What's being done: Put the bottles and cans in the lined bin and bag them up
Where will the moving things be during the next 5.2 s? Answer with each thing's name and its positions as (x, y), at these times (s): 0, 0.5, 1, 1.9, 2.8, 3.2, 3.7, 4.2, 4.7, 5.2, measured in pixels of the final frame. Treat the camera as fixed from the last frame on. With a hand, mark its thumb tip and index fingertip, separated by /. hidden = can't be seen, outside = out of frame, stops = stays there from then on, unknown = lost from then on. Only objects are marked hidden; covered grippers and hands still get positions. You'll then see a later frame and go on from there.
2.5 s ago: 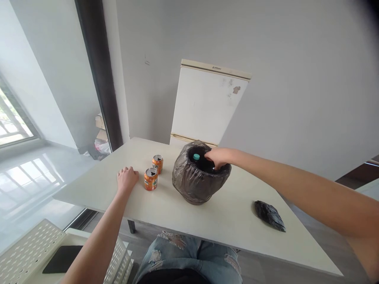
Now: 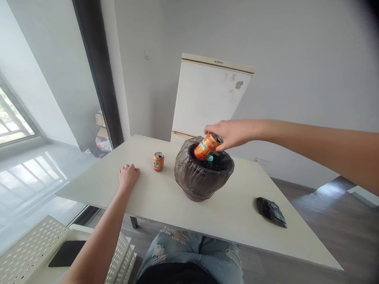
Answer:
orange soda can: (158, 162) (158, 162) (158, 162) (157, 150) (198, 160) stops
dark translucent bin liner: (203, 172) (203, 172) (203, 172) (203, 172) (203, 172) (203, 172) (203, 172) (215, 167) (221, 162) (215, 164)
left hand: (135, 169)/(134, 170) (134, 169)/(134, 170) (134, 170)/(134, 170) (134, 169)/(133, 170) (135, 169)/(134, 170) (135, 169)/(134, 170) (135, 167)/(135, 169) (166, 158)/(171, 169) (170, 160)/(170, 162) (183, 172)/(173, 154)
right hand: (218, 150)/(208, 138) (200, 177)/(198, 173) (178, 139)/(174, 137) (160, 150)/(154, 147) (201, 165)/(197, 161) (210, 161)/(201, 148) (226, 174)/(213, 180) (252, 169)/(251, 165) (260, 178)/(271, 169) (247, 173)/(257, 167)

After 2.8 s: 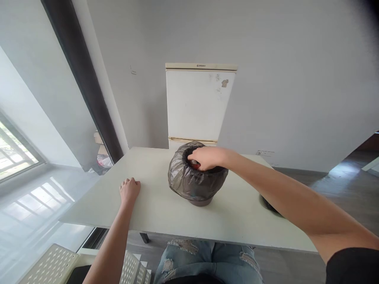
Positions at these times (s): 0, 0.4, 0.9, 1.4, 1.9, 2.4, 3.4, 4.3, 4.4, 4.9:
dark translucent bin liner: (197, 175) (197, 175) (197, 175) (209, 170) (214, 165) (210, 167) (205, 164) (202, 162) (202, 163) (205, 167)
left hand: (136, 183)/(135, 184) (135, 182)/(135, 184) (136, 181)/(136, 183) (163, 167)/(171, 177) (165, 170)/(166, 172) (180, 179)/(169, 162) (178, 178)/(173, 173) (177, 146)/(171, 156) (184, 151)/(177, 153) (155, 158)/(154, 155)
right hand: (197, 169)/(194, 166) (204, 165)/(195, 152) (226, 174)/(215, 182) (249, 166)/(247, 161) (257, 174)/(267, 162) (245, 171)/(254, 162) (236, 179)/(248, 172) (223, 152)/(227, 158) (220, 151)/(225, 155) (264, 153)/(255, 155)

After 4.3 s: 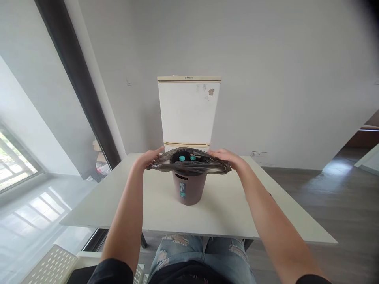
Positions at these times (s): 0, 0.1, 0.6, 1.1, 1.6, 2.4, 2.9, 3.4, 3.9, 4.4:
left hand: (166, 150)/(163, 159) (173, 154)/(168, 156) (147, 161)/(147, 159) (169, 154)/(170, 148) (162, 141)/(169, 140) (187, 147)/(188, 149) (194, 153)/(193, 153) (186, 148)/(188, 149) (189, 149)/(187, 157) (172, 151)/(171, 146)
right hand: (207, 154)/(211, 159) (204, 153)/(210, 156) (239, 153)/(235, 155) (214, 168)/(213, 160) (223, 144)/(221, 142) (198, 151)/(196, 147) (190, 149)/(197, 146) (188, 161)/(191, 164) (191, 154)/(190, 159) (208, 161)/(209, 169)

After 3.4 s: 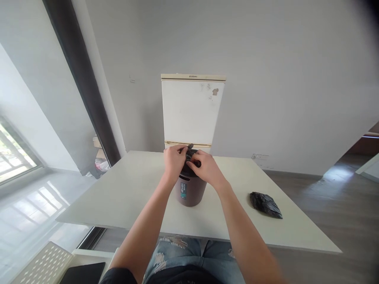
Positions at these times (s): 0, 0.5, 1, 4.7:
left hand: (188, 148)/(190, 148) (191, 149)/(189, 157) (174, 150)/(172, 145) (187, 195)/(176, 177)
right hand: (189, 162)/(193, 164) (193, 154)/(192, 159) (210, 162)/(211, 170) unknown

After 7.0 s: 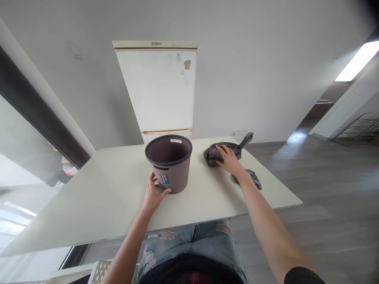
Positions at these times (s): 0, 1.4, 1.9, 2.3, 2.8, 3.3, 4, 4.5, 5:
dark translucent bin liner: (221, 154) (226, 158) (239, 178) stops
spare black trash bag: (253, 179) (253, 179) (253, 179) (225, 184) (200, 189) (171, 196) (163, 208) (178, 222) (183, 215)
left hand: (169, 188)/(155, 171) (170, 188)/(155, 171) (170, 188)/(155, 171) (168, 186)/(154, 172) (162, 190)/(164, 183) (150, 182)/(151, 196) (94, 200)/(110, 205) (128, 211)/(129, 211) (116, 197)/(122, 196)
right hand: (217, 160)/(217, 146) (222, 160)/(221, 153) (236, 183)/(234, 169) (248, 164)/(247, 154) (215, 175)/(209, 176) (206, 177)/(202, 186) (237, 181)/(229, 175) (231, 201)/(229, 195) (240, 194)/(238, 189)

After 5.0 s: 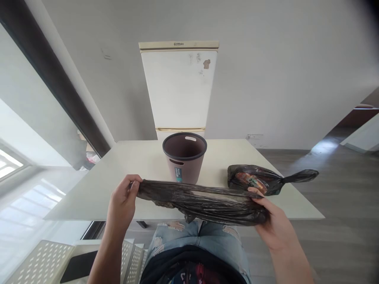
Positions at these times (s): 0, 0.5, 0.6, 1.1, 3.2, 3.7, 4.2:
spare black trash bag: (198, 204) (199, 225) (199, 229) (150, 214) (208, 179) (175, 177) (165, 169)
left hand: (137, 182)/(141, 182) (201, 228)/(210, 212) (190, 213)/(198, 214) (175, 196)/(176, 200) (248, 264)/(247, 258) (158, 196)/(162, 202) (132, 174)/(135, 179)
right hand: (252, 196)/(251, 191) (230, 218)/(232, 216) (223, 227)/(232, 223) (219, 226)/(214, 219) unknown

